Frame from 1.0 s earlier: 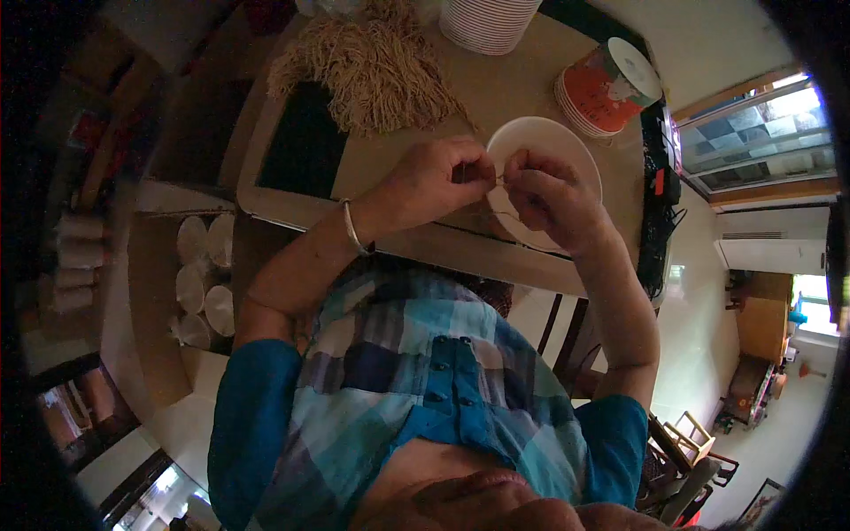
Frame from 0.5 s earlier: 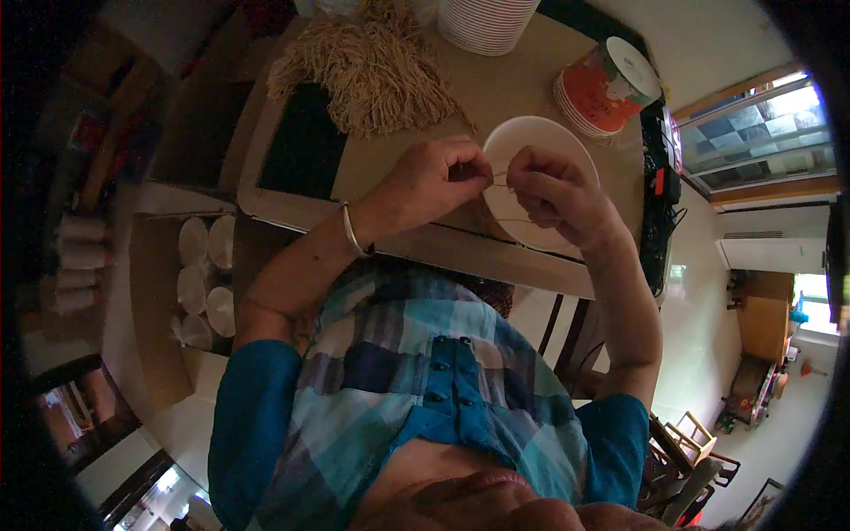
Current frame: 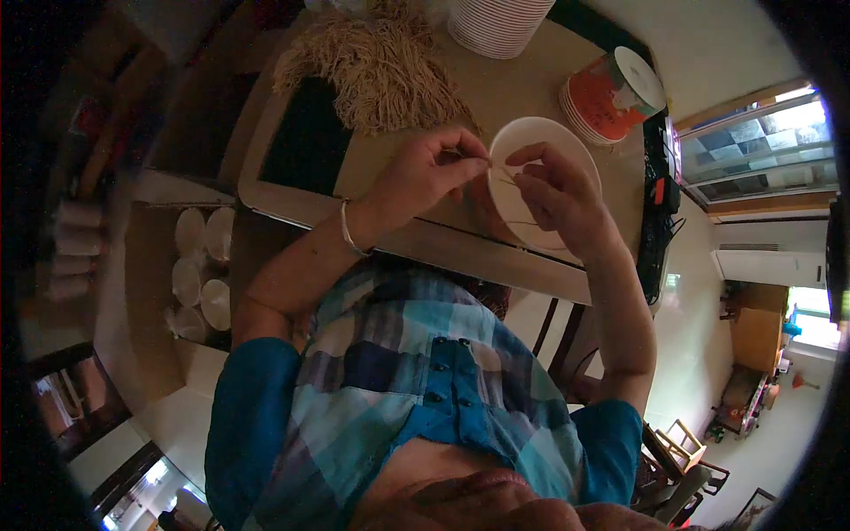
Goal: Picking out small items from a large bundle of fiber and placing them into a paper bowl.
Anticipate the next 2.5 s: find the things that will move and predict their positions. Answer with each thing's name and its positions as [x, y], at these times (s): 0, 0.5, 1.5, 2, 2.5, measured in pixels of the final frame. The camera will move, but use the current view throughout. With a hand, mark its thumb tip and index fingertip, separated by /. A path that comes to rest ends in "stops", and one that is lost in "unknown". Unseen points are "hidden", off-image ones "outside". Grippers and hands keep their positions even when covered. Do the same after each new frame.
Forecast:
left hand: [483, 167]/[484, 163] [442, 130]/[445, 137] [486, 148]/[495, 149] [521, 152]/[521, 148] [528, 152]/[526, 153]
right hand: [522, 178]/[515, 172] [505, 195]/[503, 191] [513, 177]/[510, 179] [520, 192]/[505, 159] [522, 191]/[509, 157]

